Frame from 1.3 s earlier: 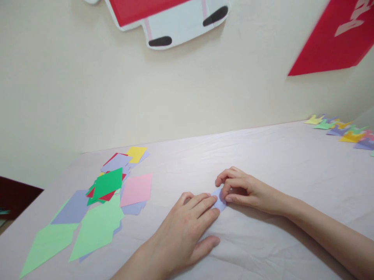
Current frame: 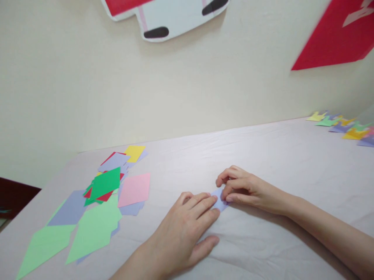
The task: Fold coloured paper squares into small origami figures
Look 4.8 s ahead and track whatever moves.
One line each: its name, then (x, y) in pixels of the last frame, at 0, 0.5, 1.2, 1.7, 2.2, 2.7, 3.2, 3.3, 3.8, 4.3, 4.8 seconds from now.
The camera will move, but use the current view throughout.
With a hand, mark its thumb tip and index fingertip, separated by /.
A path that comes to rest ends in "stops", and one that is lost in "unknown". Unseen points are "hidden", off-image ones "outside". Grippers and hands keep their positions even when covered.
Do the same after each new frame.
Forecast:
left hand: (219, 239)/(223, 218) (219, 241)/(222, 222) (218, 243)/(219, 221) (220, 240)/(225, 216) (221, 240)/(226, 216) (222, 239)/(227, 213) (220, 240)/(226, 212) (219, 240)/(225, 212) (222, 241)/(226, 210) (228, 251)/(224, 212) (224, 259)/(223, 225)
right hand: (225, 200)/(226, 205) (224, 200)/(227, 205) (218, 195)/(221, 200) (219, 195)/(221, 200) (220, 193)/(224, 198) (219, 193)/(225, 199) (220, 193)/(224, 199) (221, 193)/(224, 197) (225, 196)/(224, 198) (223, 195)/(221, 191) (223, 192)/(219, 185)

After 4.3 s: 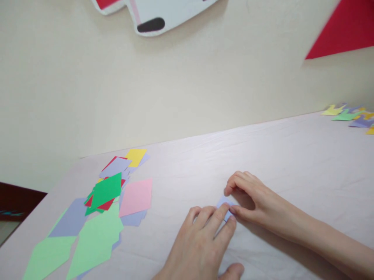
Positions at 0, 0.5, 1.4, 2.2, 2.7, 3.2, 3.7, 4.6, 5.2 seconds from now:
folded lavender origami paper: (226, 208) (226, 211) (221, 210) (221, 208) (218, 207) (219, 206) (220, 206) (222, 208) (218, 205)
left hand: (241, 268)/(234, 222) (237, 279)/(234, 237) (219, 234)/(226, 215) (218, 212)/(221, 220) (212, 208)/(215, 213) (211, 208)/(214, 212) (210, 209)/(214, 212) (209, 209)/(215, 210) (209, 211)/(214, 207)
right hand: (232, 203)/(229, 198) (232, 200)/(227, 192) (234, 206)/(226, 213) (231, 209)/(227, 214) (227, 205)/(228, 212) (227, 203)/(228, 210) (230, 203)/(227, 208) (233, 205)/(223, 207) (230, 206)/(222, 206)

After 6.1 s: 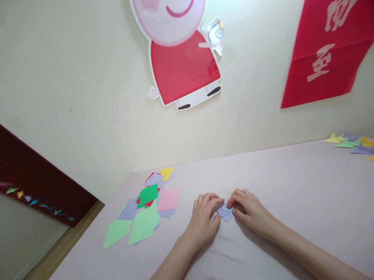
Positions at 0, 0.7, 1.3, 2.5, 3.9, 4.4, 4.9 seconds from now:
left hand: (216, 216)/(227, 203) (225, 198)/(230, 200) (216, 222)/(227, 213) (220, 230)/(227, 221) (221, 230)/(227, 221) (221, 232)/(227, 223) (218, 236)/(222, 235)
right hand: (238, 209)/(229, 210) (235, 201)/(237, 210) (236, 213)/(229, 217) (230, 210)/(229, 214) (232, 210)/(226, 213) (233, 214)/(225, 212) (237, 212)/(225, 211)

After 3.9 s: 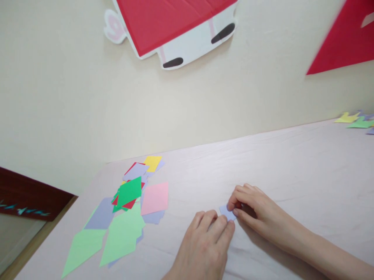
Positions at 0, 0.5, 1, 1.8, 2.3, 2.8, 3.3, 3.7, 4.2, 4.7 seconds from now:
folded lavender origami paper: (227, 213) (228, 214) (228, 216) (238, 231) (237, 229) (233, 222) (233, 223) (232, 223) stops
left hand: (228, 239)/(234, 226) (227, 240)/(234, 228) (223, 246)/(228, 244) (249, 247)/(240, 223) (237, 239)/(236, 236) (224, 224)/(230, 231) (224, 222)/(228, 226) (223, 224)/(228, 226) (222, 223)/(227, 225) (222, 228)/(230, 222)
right hand: (239, 210)/(232, 214) (240, 214)/(230, 212) (245, 211)/(230, 211) (259, 231)/(247, 230) (251, 228)/(243, 232) (239, 216)/(241, 225) (238, 216)/(240, 224) (238, 214)/(240, 221) (237, 217)/(241, 222) (236, 220)/(233, 221)

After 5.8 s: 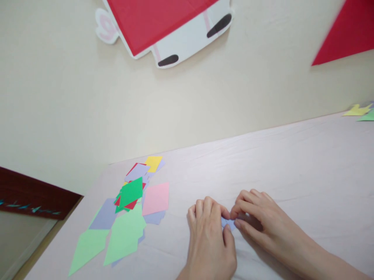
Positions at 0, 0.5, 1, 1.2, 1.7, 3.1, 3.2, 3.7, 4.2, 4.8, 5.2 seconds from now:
folded lavender origami paper: (227, 223) (228, 224) (232, 224) (233, 223) (234, 223) (230, 205) (230, 203) (232, 195) (235, 204) (236, 201) (238, 207)
left hand: (222, 230)/(230, 223) (221, 232)/(231, 224) (224, 224)/(230, 224) (224, 222)/(229, 224) (221, 224)/(229, 224) (230, 200)/(230, 203) (228, 195)/(229, 202) (227, 193)/(226, 196) (234, 198)/(232, 199) (228, 200)/(229, 203) (236, 204)/(237, 209)
right hand: (241, 219)/(234, 223) (244, 221)/(233, 222) (241, 223)/(233, 221) (240, 222)/(234, 221) (250, 216)/(233, 221) (233, 198)/(235, 207) (233, 195)/(236, 205) (237, 194)/(238, 203) (237, 196)/(237, 201) (242, 193)/(243, 198) (237, 201)/(240, 206)

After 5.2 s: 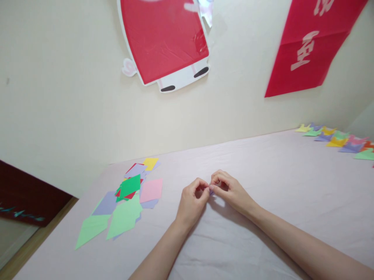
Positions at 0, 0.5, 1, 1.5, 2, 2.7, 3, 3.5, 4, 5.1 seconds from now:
left hand: (209, 188)/(211, 192) (203, 184)/(204, 186) (199, 197)/(209, 195) (206, 198)/(210, 196) (204, 198)/(208, 198) (207, 189)/(208, 191) (207, 189)/(209, 192) (203, 190)/(206, 194) (204, 184)/(207, 187) (203, 183)/(208, 187)
right hand: (210, 185)/(213, 189) (212, 185)/(214, 188) (217, 190)/(210, 192) (216, 189)/(209, 192) (215, 191)/(213, 195) (215, 186)/(212, 191) (213, 187)/(213, 191) (211, 189)/(211, 189) (209, 191)/(208, 188) (208, 189)/(209, 190)

